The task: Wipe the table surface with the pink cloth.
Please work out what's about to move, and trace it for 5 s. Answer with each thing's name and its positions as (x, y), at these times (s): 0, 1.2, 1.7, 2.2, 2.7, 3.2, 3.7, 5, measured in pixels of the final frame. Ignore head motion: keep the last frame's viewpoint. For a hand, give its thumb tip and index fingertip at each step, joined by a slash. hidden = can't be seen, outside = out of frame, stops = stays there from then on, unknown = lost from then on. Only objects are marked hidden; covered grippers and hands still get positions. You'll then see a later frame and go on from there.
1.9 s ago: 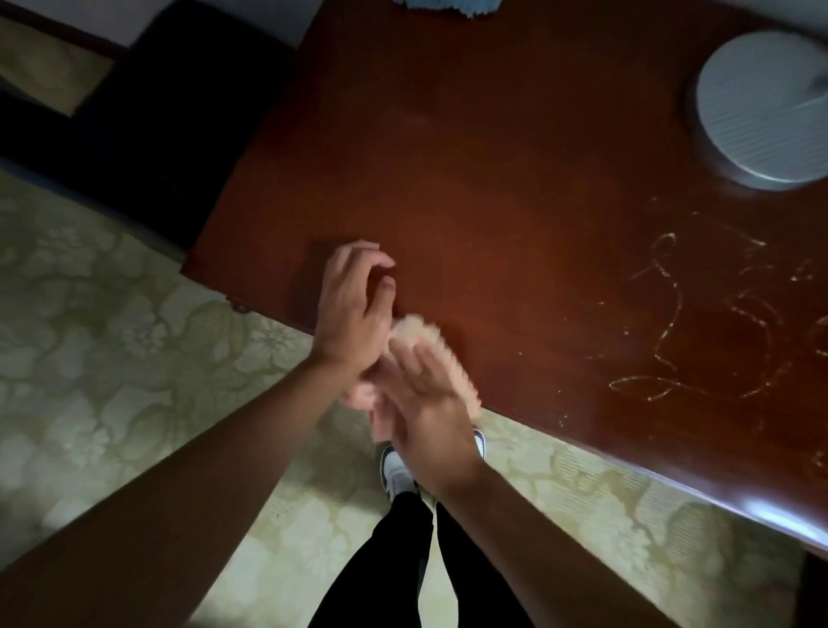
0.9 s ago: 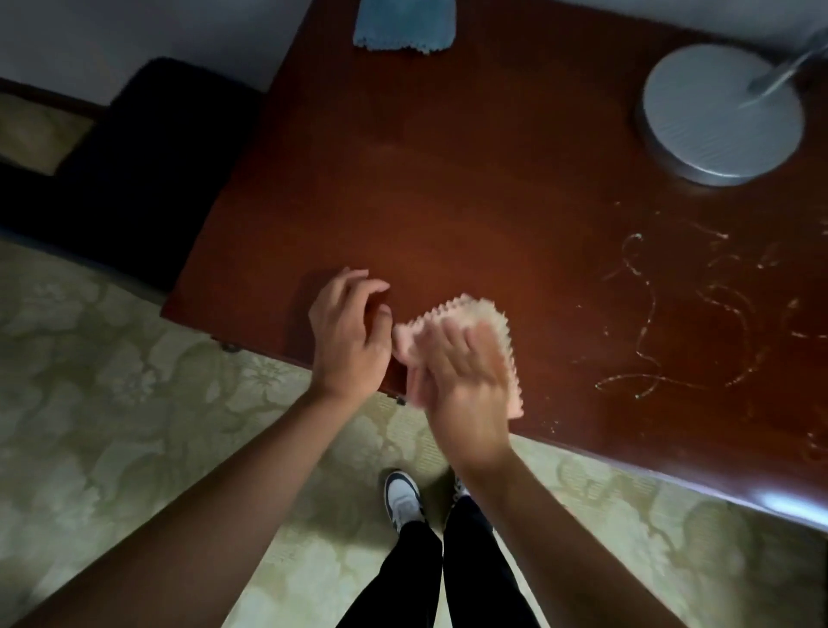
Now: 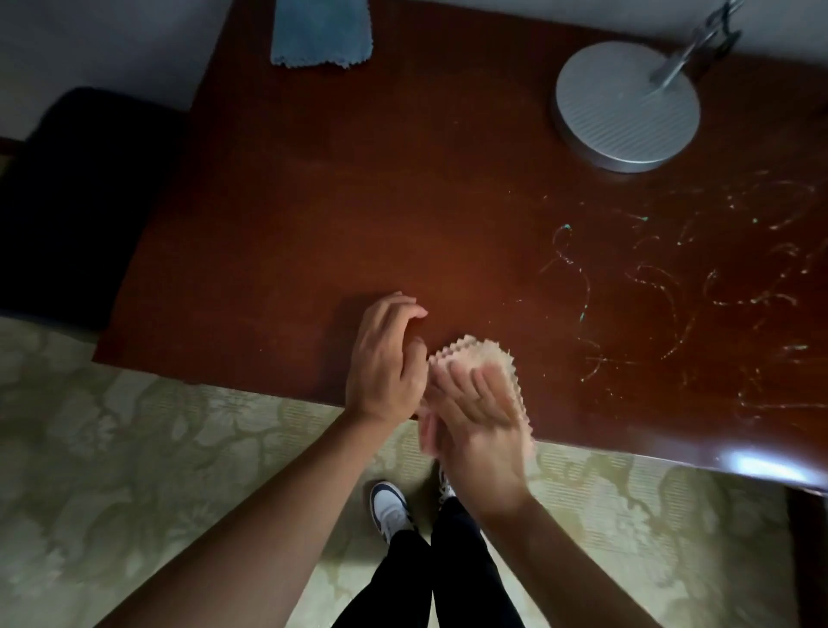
pink cloth: (476, 392) (347, 362) (363, 355) (390, 355) (601, 323) (618, 273) (590, 217) (572, 271)
left hand: (412, 336)/(422, 317) (209, 408)/(204, 355) (226, 401)/(226, 354) (303, 387)/(308, 351) (503, 351)/(507, 321) (511, 279)/(493, 259) (517, 274)/(491, 259) (519, 267)/(492, 253)
right hand: (441, 402)/(428, 382) (318, 371)/(313, 362) (335, 371)/(324, 354) (360, 381)/(348, 366) (578, 346)/(558, 309) (596, 291)/(580, 263) (564, 225)/(545, 214) (550, 292)/(530, 273)

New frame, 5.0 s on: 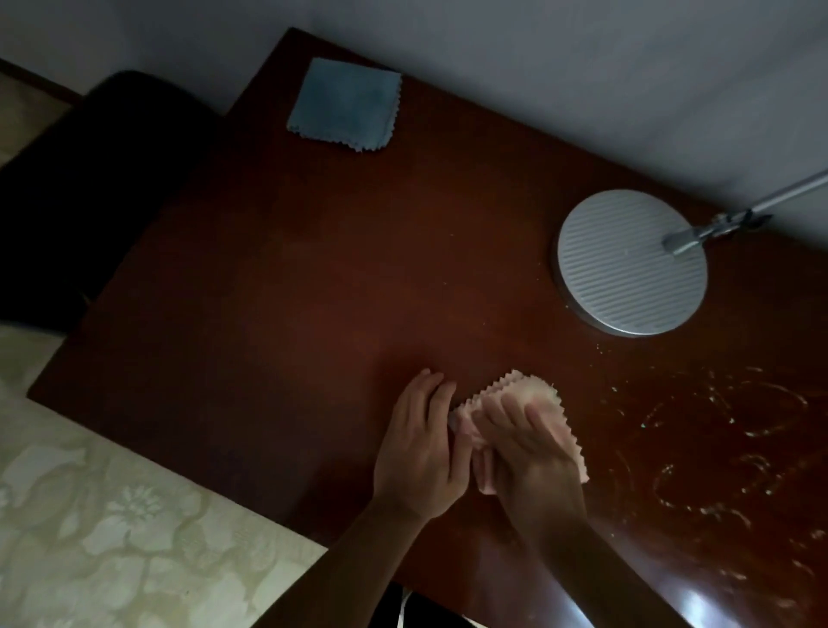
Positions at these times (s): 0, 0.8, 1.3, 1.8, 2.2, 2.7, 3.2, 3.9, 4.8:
pink cloth: (520, 429) (489, 264) (534, 360) (544, 401) (473, 508) (431, 535) (390, 566) (473, 479) (584, 603)
left hand: (463, 417)/(446, 384) (456, 419)/(449, 385) (450, 416)/(445, 382) (393, 425)/(395, 395) (378, 443)/(381, 415) (377, 437)/(381, 414) (370, 447)/(376, 426) (376, 464)/(377, 436) (532, 515)/(540, 491)
right hand: (491, 446)/(480, 414) (471, 271)/(456, 254) (512, 377)/(491, 348) (512, 411)/(516, 372) (450, 530)/(431, 492) (404, 550)/(391, 508) (370, 578)/(357, 538) (455, 477)/(472, 445) (544, 614)/(550, 583)

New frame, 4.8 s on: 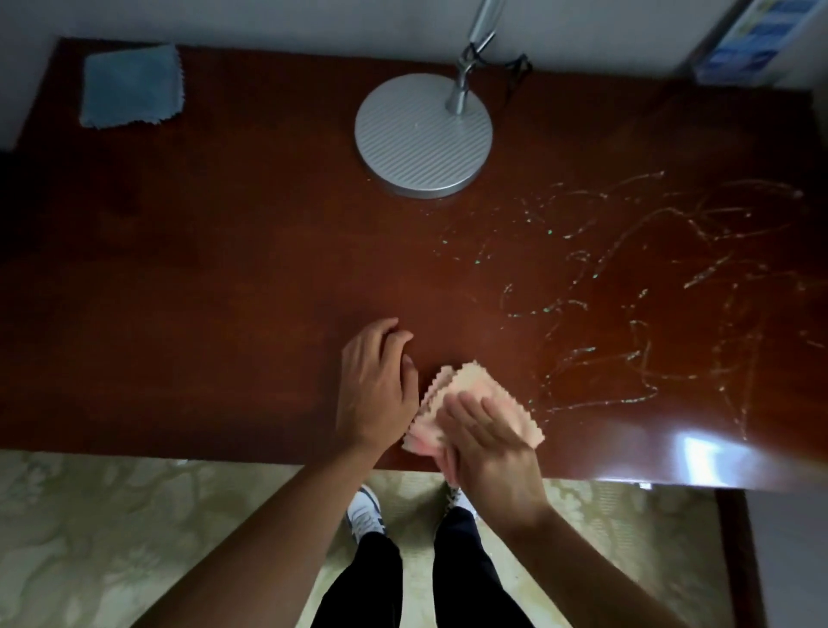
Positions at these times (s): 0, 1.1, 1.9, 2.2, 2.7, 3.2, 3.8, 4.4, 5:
pink cloth: (471, 414) (419, 300) (460, 250) (440, 260) (459, 240) (505, 231) (588, 225) (709, 212) (802, 222)
left hand: (403, 361)/(406, 341) (404, 357)/(390, 337) (407, 347)/(397, 331) (415, 328)/(406, 305) (433, 304)/(427, 289) (466, 286)/(465, 271) (555, 261)/(552, 248) (635, 234)/(633, 219) (694, 219)/(710, 193)
right hand: (441, 437)/(441, 411) (395, 340)/(376, 297) (439, 256)/(436, 238) (406, 278)/(400, 253) (430, 258)/(426, 226) (473, 247)/(474, 205) (567, 241)/(563, 210) (686, 207)/(680, 187) (768, 211)/(784, 187)

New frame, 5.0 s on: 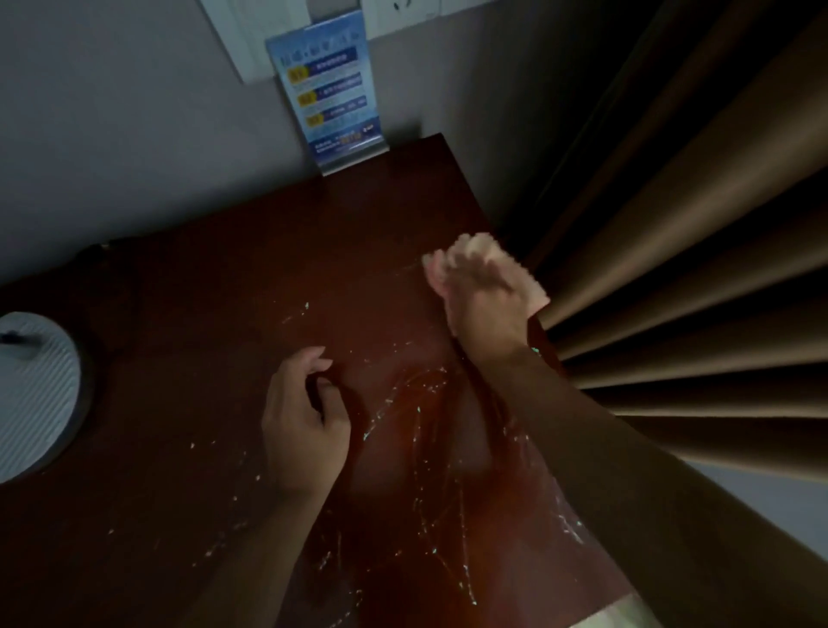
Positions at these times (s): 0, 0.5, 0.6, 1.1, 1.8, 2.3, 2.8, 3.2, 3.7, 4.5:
pink cloth: (483, 285) (489, 320) (423, 382) (494, 412) (535, 355) (555, 369) (558, 404) (507, 313) (468, 290) (469, 260)
left hand: (320, 380)/(321, 347) (347, 375)/(352, 339) (342, 378)/(347, 341) (373, 380)/(384, 350) (394, 386)/(410, 359) (408, 396)/(424, 369) (418, 396)/(434, 368) (395, 391)/(408, 367) (354, 389)/(367, 360) (337, 364)/(354, 341)
right hand: (448, 285)/(450, 256) (454, 313)/(451, 293) (387, 405)/(382, 377) (455, 412)/(451, 389) (510, 340)/(519, 317) (532, 340)/(543, 327) (526, 386)/(532, 362) (472, 301)/(473, 289) (427, 294)/(446, 266) (438, 254)/(445, 234)

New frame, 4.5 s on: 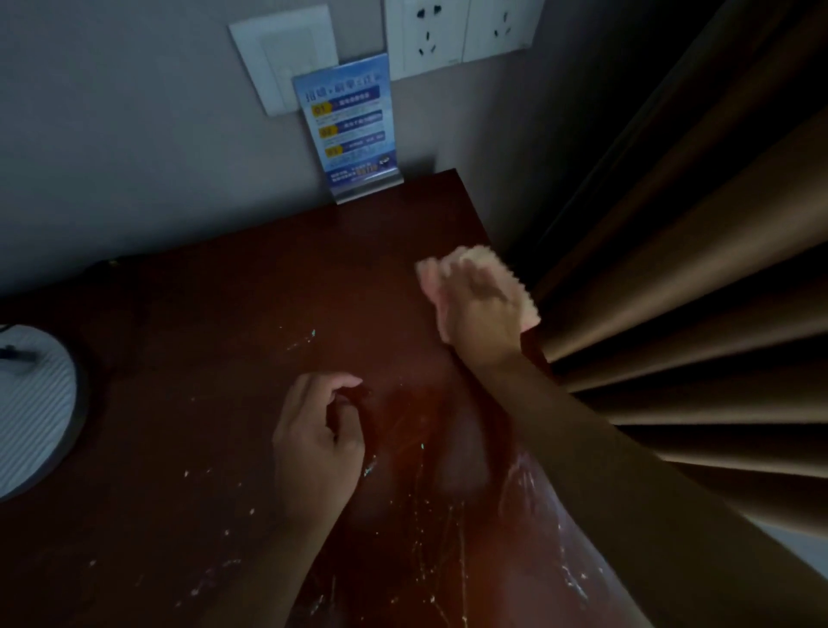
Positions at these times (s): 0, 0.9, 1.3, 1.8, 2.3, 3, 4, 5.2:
pink cloth: (476, 297) (337, 356) (325, 378) (340, 363) (221, 456) (136, 472) (57, 531) (264, 553)
left hand: (341, 401)/(360, 379) (194, 505)/(207, 478) (173, 525)/(183, 504) (169, 518)/(181, 494) (63, 598)/(89, 572) outside/(18, 618) outside outside/(52, 621)
right hand: (446, 289)/(453, 270) (305, 365)/(318, 364) (308, 386)/(305, 395) (314, 376)/(314, 365) (191, 472)/(199, 450) (111, 496)/(120, 483) (21, 555)/(12, 527) (219, 545)/(241, 525)

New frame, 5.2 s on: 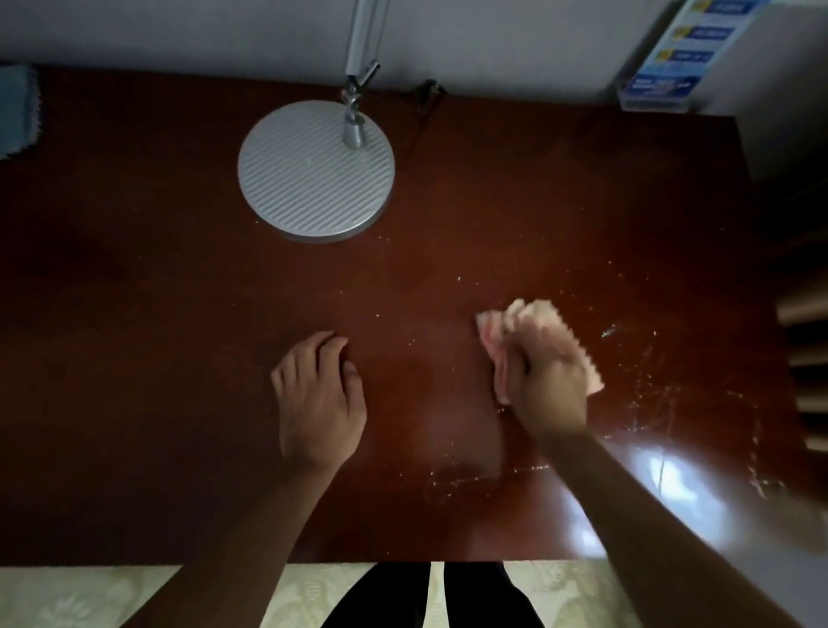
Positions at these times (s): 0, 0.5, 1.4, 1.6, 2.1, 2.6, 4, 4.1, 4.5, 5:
pink cloth: (537, 352) (554, 323) (499, 332) (477, 362) (447, 345) (460, 292) (376, 284) (405, 272) (446, 244) (417, 290)
left hand: (342, 365)/(337, 344) (349, 361)/(339, 341) (348, 361)/(340, 342) (347, 360)/(339, 343) (348, 361)/(340, 344) (346, 366)/(344, 349) (339, 361)/(319, 328) (339, 364)/(318, 330) (340, 361)/(324, 332) (343, 363)/(326, 338)
right hand: (510, 330)/(504, 330) (540, 313)/(534, 305) (469, 328)/(463, 317) (451, 361)/(441, 347) (421, 333)/(417, 330) (444, 287)/(439, 281) (346, 273)/(355, 270) (379, 253)/(386, 256) (421, 233)/(419, 224) (376, 297)/(369, 288)

